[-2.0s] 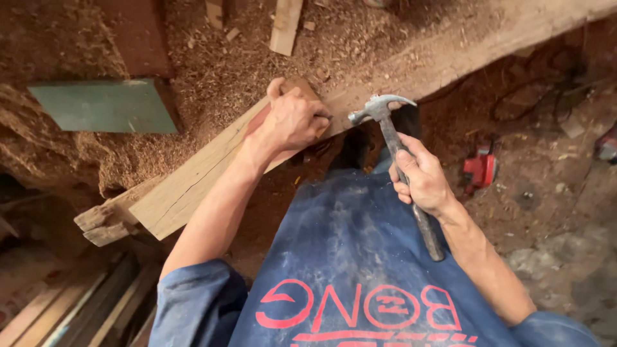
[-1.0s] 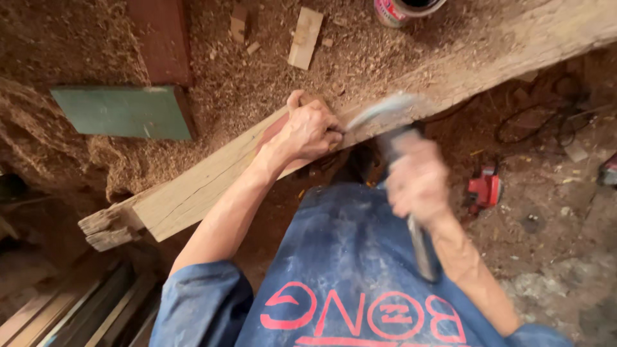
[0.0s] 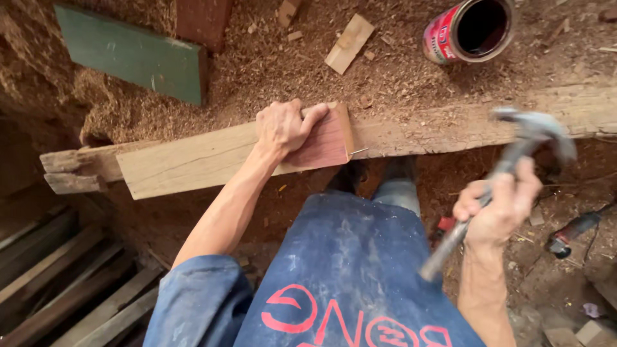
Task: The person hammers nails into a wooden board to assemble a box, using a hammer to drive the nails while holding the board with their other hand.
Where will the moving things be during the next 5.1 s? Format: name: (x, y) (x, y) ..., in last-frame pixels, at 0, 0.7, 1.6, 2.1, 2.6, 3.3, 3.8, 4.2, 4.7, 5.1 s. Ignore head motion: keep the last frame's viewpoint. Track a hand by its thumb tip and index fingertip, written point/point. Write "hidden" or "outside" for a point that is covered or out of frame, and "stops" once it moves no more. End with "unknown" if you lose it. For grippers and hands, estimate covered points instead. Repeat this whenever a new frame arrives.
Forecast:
claw hammer: (492, 188) (541, 175) (470, 178) (450, 145) (438, 126) (438, 126) (438, 126) (438, 126) (444, 127) (462, 122)
long wooden box with reddish patches: (234, 154) (248, 152) (249, 151) (238, 152) (211, 141) (193, 155) stops
steel nail: hidden hidden hidden hidden hidden hidden hidden (389, 138) (318, 158) (305, 143)
left hand: (325, 105)/(300, 116) (322, 95)/(301, 114) (316, 88)/(298, 110) (312, 90)/(296, 109) (285, 135)/(275, 135) (320, 198)/(318, 198) (319, 192)/(318, 190) (340, 184)/(330, 172) (320, 158)/(322, 155) (303, 145)/(301, 140)
right hand: (484, 170)/(489, 163) (534, 157)/(528, 158) (469, 159)/(470, 145) (447, 127)/(455, 110) (501, 38)/(499, 32) (464, 83)/(465, 77) (463, 88)/(461, 80) (392, 146)/(394, 142) (406, 146)/(415, 127) (422, 136)/(436, 129)

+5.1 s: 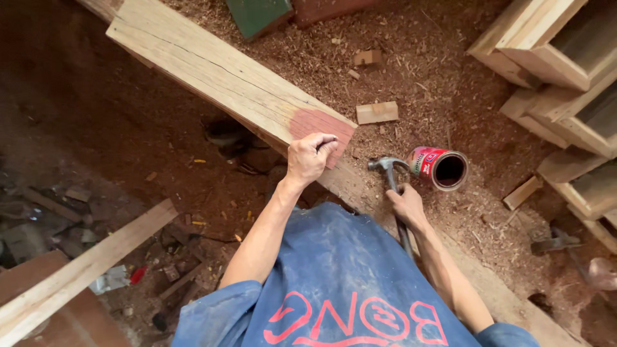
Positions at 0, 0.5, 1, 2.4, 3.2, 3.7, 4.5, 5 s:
claw hammer: (396, 199) (406, 178) (395, 186) (440, 169) (424, 162) (521, 153) (422, 169) (467, 185)
steel nail: (330, 142) (339, 143) (337, 144) (340, 153) stops
left hand: (334, 142)/(334, 137) (340, 142)/(340, 139) (342, 145)/(339, 141) (325, 118)/(313, 89) (324, 115)/(315, 87) (327, 115)/(319, 88) stops
right hand: (388, 192)/(396, 193) (390, 178)/(398, 153) (381, 187)/(380, 165) (411, 182)/(420, 171) (407, 183)/(411, 172) (488, 171)/(472, 171) (412, 192)/(420, 178) (412, 206)/(422, 197)

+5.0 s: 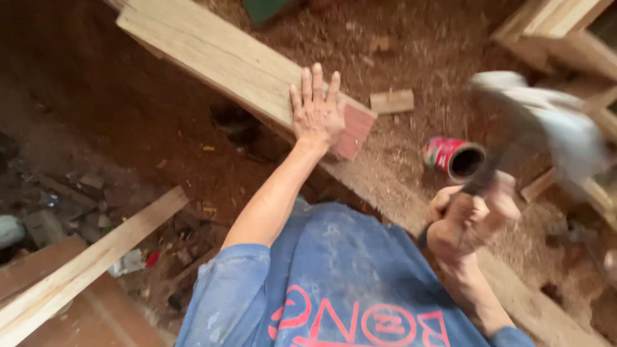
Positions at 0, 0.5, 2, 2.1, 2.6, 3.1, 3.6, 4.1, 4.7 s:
claw hammer: (487, 173) (385, 192) (374, 227) (406, 229) (433, 232) (386, 226) (373, 222) (385, 194) (408, 188)
long wooden box with reddish patches: (246, 73) (252, 74) (259, 109) (268, 106) (260, 106) (258, 97) (252, 98) (249, 89) (256, 76)
left hand: (343, 101)/(335, 72) (344, 101)/(340, 72) (361, 90)/(329, 94) (360, 89)/(328, 93) (356, 87)/(325, 93) (361, 85)/(327, 91) (360, 84)/(321, 92) (356, 84)/(316, 90) (344, 94)/(328, 73)
right hand: (430, 196)/(441, 187) (390, 197)/(398, 185) (437, 226)/(435, 224) (419, 225)/(419, 218) (437, 227)/(436, 225) (433, 232)/(426, 231) (384, 214)/(382, 204) (402, 186)/(401, 177) (406, 184)/(415, 174)

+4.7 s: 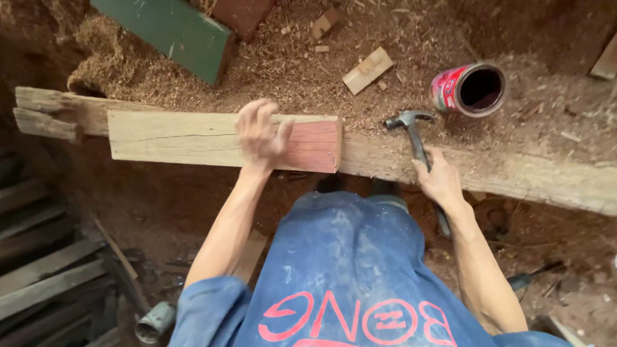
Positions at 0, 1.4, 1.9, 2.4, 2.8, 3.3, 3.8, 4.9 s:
claw hammer: (424, 166) (423, 155) (409, 165) (409, 165) (409, 165) (409, 165) (409, 165) (411, 175)
long wooden box with reddish patches: (226, 141) (241, 158) (228, 139) (211, 124) (210, 139) (217, 141) (224, 138) (226, 164)
left hand: (293, 120)/(276, 108) (316, 169)/(295, 151) (304, 126)/(278, 132) (298, 119)/(277, 121) (299, 119)/(278, 137) (313, 109)/(298, 130) (318, 112)/(303, 121) (323, 177)/(322, 178)
right hand: (417, 163)/(425, 148) (424, 168)/(436, 159) (465, 109)/(469, 100) (436, 128)/(438, 127) (438, 124)/(440, 123) (437, 120)/(440, 119) (427, 120)/(421, 120) (391, 184)/(402, 167)

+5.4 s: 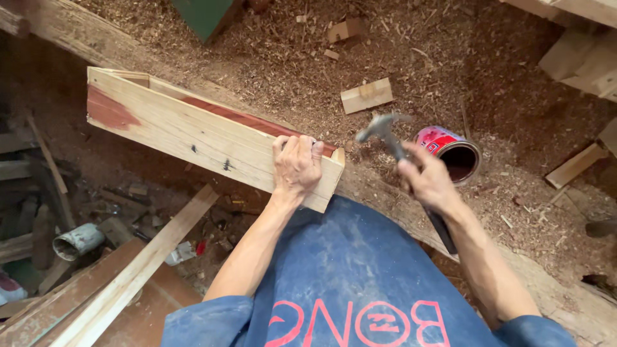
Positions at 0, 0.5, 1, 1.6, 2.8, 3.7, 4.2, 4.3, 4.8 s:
claw hammer: (412, 173) (407, 173) (396, 228) (390, 222) (428, 225) (380, 236) (416, 240) (460, 238) (432, 231)
long wooden box with reddish patches: (214, 137) (217, 140) (241, 162) (250, 169) (235, 165) (230, 163) (231, 166) (232, 166) (243, 166)
steel nail: (315, 142) (326, 162) (424, 182) (430, 181) (430, 211) stops
left hand: (322, 143)/(313, 145) (326, 140)/(316, 143) (363, 158)/(362, 152) (364, 161)/(360, 157) (342, 161)/(326, 153) (340, 163)/(319, 167) (340, 164)/(321, 165) (341, 163)/(319, 165) (352, 159)/(328, 166)
right hand: (398, 167)/(399, 149) (396, 171)/(395, 152) (399, 226)/(401, 205) (402, 215)/(405, 195) (449, 214)/(454, 200) (424, 221)/(428, 209) (434, 223)/(436, 213) (457, 221)/(460, 214) (456, 222)/(459, 211)

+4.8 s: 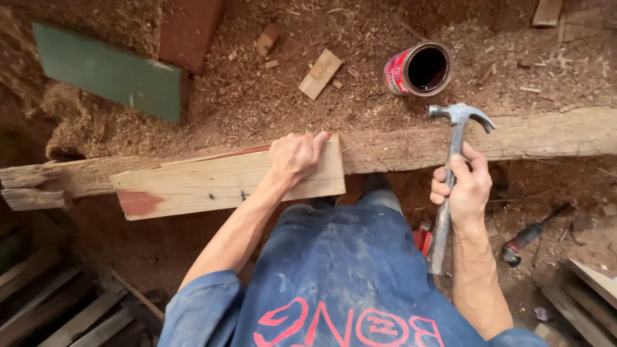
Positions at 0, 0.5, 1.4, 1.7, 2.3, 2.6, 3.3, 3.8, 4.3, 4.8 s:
claw hammer: (450, 178) (468, 171) (403, 195) (459, 179) (422, 193) (384, 201) (374, 210) (398, 196) (429, 157) (392, 147)
long wooden box with reddish patches: (229, 179) (232, 177) (230, 171) (231, 174) (221, 174) (223, 173) (222, 175) (215, 167) (208, 152) (217, 153)
left hand: (325, 136)/(310, 151) (329, 129)/(315, 148) (331, 128)/(319, 146) (328, 128)/(316, 149) (320, 121)/(307, 123) (320, 115)/(307, 118) (319, 109)/(307, 115) (319, 106)/(306, 111) (310, 108)/(299, 109) (277, 157)/(291, 167)
right hand: (458, 159)/(460, 146) (467, 152)/(467, 139) (440, 172)/(445, 163) (471, 157)/(479, 154) (412, 175)/(416, 171) (375, 188)/(380, 176) (389, 186)/(400, 176) (382, 182)/(394, 166) (408, 151)/(418, 131) (413, 78)/(423, 71)

